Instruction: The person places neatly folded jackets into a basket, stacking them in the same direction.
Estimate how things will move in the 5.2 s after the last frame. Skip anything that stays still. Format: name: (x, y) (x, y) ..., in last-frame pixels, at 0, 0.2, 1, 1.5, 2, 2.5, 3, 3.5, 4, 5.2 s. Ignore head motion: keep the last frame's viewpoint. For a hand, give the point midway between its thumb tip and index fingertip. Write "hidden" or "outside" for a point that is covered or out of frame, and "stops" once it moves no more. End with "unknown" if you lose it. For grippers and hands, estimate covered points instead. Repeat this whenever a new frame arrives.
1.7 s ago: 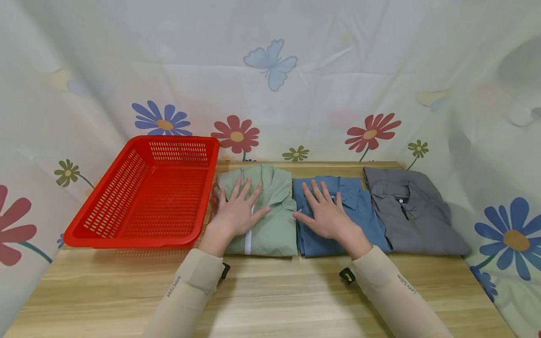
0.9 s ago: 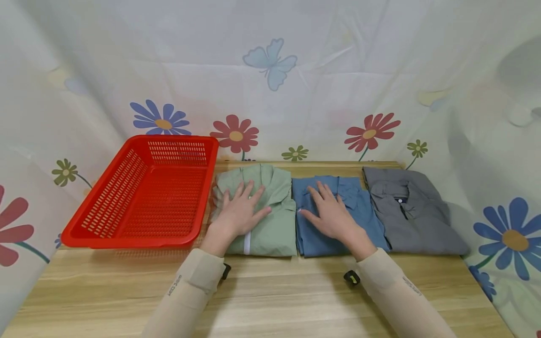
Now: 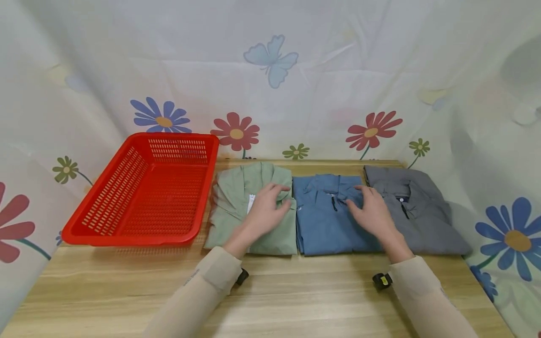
folded blue jacket: (339, 213) (339, 213) (339, 213) (339, 213) (339, 214) (339, 215) (341, 217) (343, 219) (341, 218) (293, 199)
left hand: (286, 193) (293, 193) (301, 197) (297, 195) (296, 194) (297, 196) (300, 198) (301, 198) (298, 194) (253, 173)
right hand: (345, 193) (355, 192) (361, 202) (358, 203) (359, 202) (359, 201) (364, 202) (364, 203) (365, 197) (319, 174)

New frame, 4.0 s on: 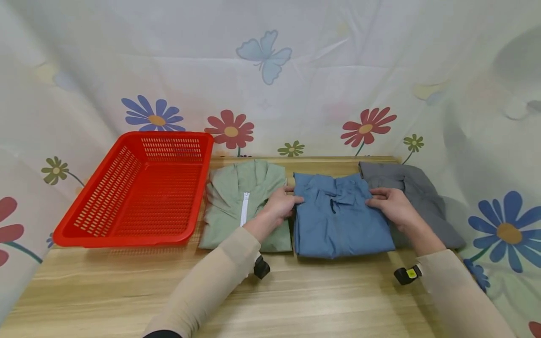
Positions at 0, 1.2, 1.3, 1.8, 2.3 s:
folded blue jacket: (337, 215) (289, 196) (281, 194) (252, 190) (225, 188)
left hand: (294, 192) (248, 172) (240, 169) (213, 163) (189, 158)
right hand: (360, 194) (315, 171) (307, 169) (281, 166) (258, 163)

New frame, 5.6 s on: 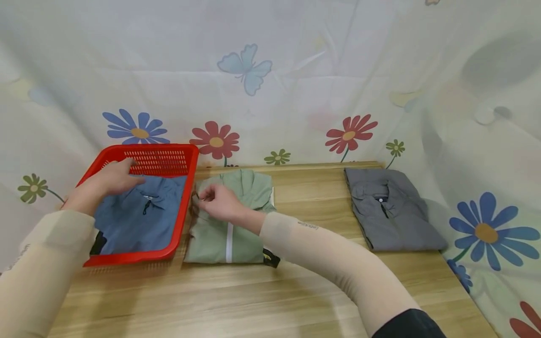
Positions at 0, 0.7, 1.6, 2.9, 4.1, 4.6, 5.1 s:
folded green jacket with white zipper: (233, 216) (233, 216) (246, 217) (270, 218) (271, 217) (271, 217) (273, 225)
right hand: (197, 201) (220, 209) (235, 213) (273, 202) (302, 207) (302, 207) (296, 213)

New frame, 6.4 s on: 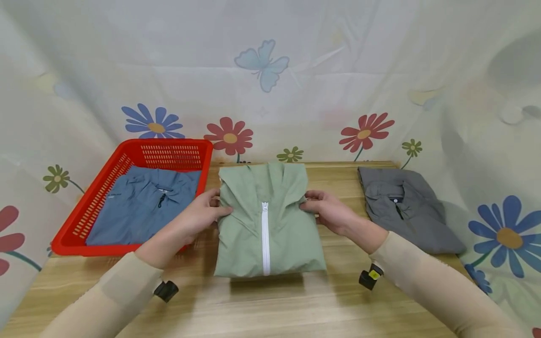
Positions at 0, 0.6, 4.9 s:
folded green jacket with white zipper: (267, 219) (244, 200) (149, 197)
left hand: (228, 198) (205, 180) (138, 167)
right hand: (293, 200) (272, 180) (257, 212)

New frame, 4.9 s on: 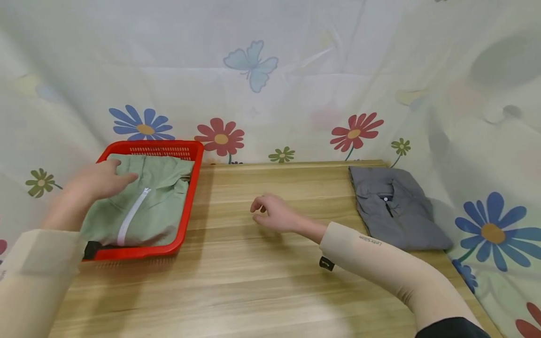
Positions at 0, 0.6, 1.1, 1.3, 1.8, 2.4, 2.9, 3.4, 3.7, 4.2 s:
folded gray jacket: (396, 209) (396, 209) (396, 209) (396, 209) (396, 209) (394, 210) (382, 211) (359, 212) (348, 211) (329, 212)
left hand: (127, 169) (153, 177) (178, 181) (188, 184) (209, 192) (230, 213) (242, 221) (250, 226) stops
right hand: (249, 213) (277, 214) (309, 200) (328, 192) (371, 186) (385, 195) (373, 197) (352, 197) (344, 196) (327, 198)

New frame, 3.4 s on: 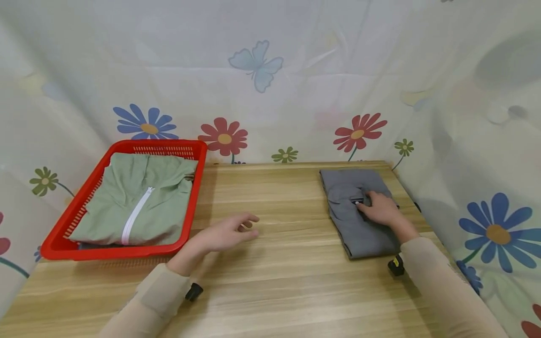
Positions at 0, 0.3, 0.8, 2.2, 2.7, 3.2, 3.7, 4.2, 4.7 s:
folded gray jacket: (363, 212) (352, 211) (333, 212) (282, 224) (281, 224) (282, 223) (281, 223) (281, 223) (281, 228)
left hand: (254, 226) (256, 227) (255, 223) (243, 212) (241, 211) (242, 209) stops
right hand: (355, 197) (348, 196) (330, 198) (283, 208) (302, 197) (305, 206) stops

